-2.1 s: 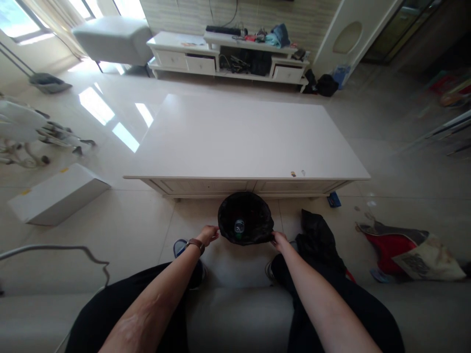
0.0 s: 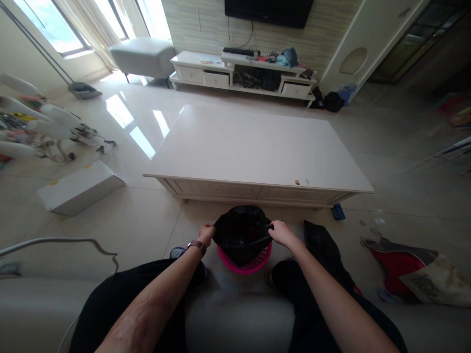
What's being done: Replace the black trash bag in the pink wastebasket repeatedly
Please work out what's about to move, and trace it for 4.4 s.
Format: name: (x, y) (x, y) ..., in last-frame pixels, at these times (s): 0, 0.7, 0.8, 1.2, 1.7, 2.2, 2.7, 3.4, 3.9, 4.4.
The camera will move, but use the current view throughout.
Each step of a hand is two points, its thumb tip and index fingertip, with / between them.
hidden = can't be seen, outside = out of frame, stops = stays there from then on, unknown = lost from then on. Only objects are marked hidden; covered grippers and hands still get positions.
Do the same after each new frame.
black trash bag with red drawstring: (243, 235) (244, 235) (245, 233) (243, 229) (239, 226) (241, 230) (241, 227) (243, 223) (247, 223) (246, 233)
left hand: (220, 222)/(218, 223) (217, 225)/(219, 224) (216, 217)/(218, 219) (218, 204)/(218, 204) (217, 206)/(217, 192) (215, 208)/(217, 208) (207, 203)/(210, 205) (206, 197)/(210, 196) (209, 195)/(212, 192) (244, 216)/(247, 209)

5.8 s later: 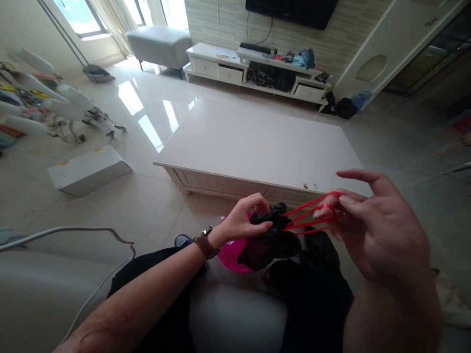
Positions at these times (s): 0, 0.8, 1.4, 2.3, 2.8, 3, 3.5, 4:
black trash bag with red drawstring: (269, 241) (250, 229) (243, 240) (258, 237) (248, 232) (244, 234) (251, 229) (252, 226)
left hand: (275, 227)/(272, 214) (271, 214)/(272, 220) (269, 212)/(272, 213) (278, 228)/(279, 223) (273, 218)/(268, 224) (272, 218)/(269, 223) (258, 193)/(260, 195) (260, 199)/(262, 201)
right hand: (338, 190)/(337, 176) (268, 206)/(275, 185) (285, 190)/(287, 192) (306, 202)/(326, 171) (276, 200)/(285, 180) (279, 195)/(281, 188) (288, 191)/(296, 184) (312, 194)/(315, 186)

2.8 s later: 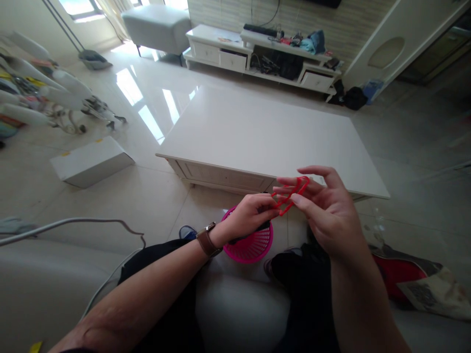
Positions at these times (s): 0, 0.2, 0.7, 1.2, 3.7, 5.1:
black trash bag with red drawstring: (258, 226) (252, 228) (259, 223) (261, 220) (402, 260) (354, 220)
left hand: (283, 212)/(277, 218) (282, 212)/(278, 217) (268, 186)/(270, 188) (270, 192)/(272, 194) (259, 182)/(264, 183) (261, 185)/(267, 187)
right hand: (290, 193)/(300, 172) (293, 188)/(294, 181) (302, 184)/(309, 176) (333, 187)/(335, 178) outside outside

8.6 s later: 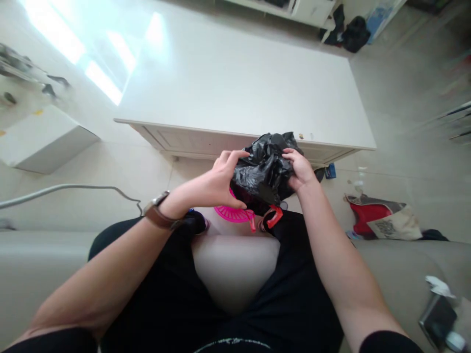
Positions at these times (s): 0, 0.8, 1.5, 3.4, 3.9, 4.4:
black trash bag with red drawstring: (265, 175) (238, 174) (243, 164) (269, 168) (269, 170) (264, 168)
left hand: (245, 205)/(254, 156) (226, 149)/(230, 146) (182, 143)/(189, 138) (231, 179)/(225, 183) (237, 183)/(239, 185) (235, 169)/(237, 174)
right hand: (280, 154)/(284, 150) (256, 179)/(250, 172) (299, 161)/(296, 156) (330, 154)/(326, 147) (322, 155)/(321, 150) (307, 147)/(315, 142)

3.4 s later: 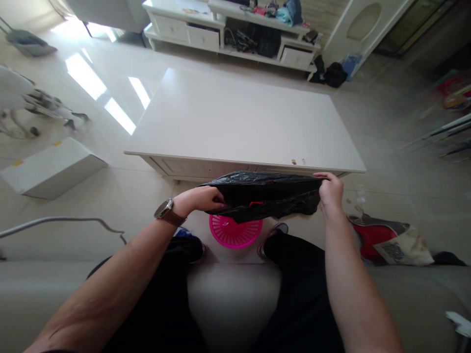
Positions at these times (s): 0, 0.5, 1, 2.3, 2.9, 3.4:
black trash bag with red drawstring: (265, 195) (265, 196) (260, 195) (252, 199) (251, 183) (254, 187)
left hand: (228, 208)/(223, 210) (234, 210)/(237, 212) (232, 198)/(234, 203) (215, 191)/(218, 186) (211, 179)/(211, 157) (218, 187)/(223, 159)
right hand: (321, 181)/(316, 175) (313, 181)/(312, 177) (298, 176)/(305, 170) (287, 199)/(287, 183) (291, 203)/(286, 182) (292, 206)/(281, 192)

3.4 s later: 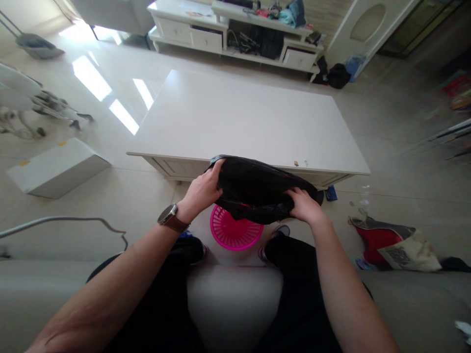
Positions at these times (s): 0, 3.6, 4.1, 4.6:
black trash bag with red drawstring: (256, 189) (236, 224) stops
left hand: (219, 189)/(225, 161) (232, 217)/(229, 212) unknown

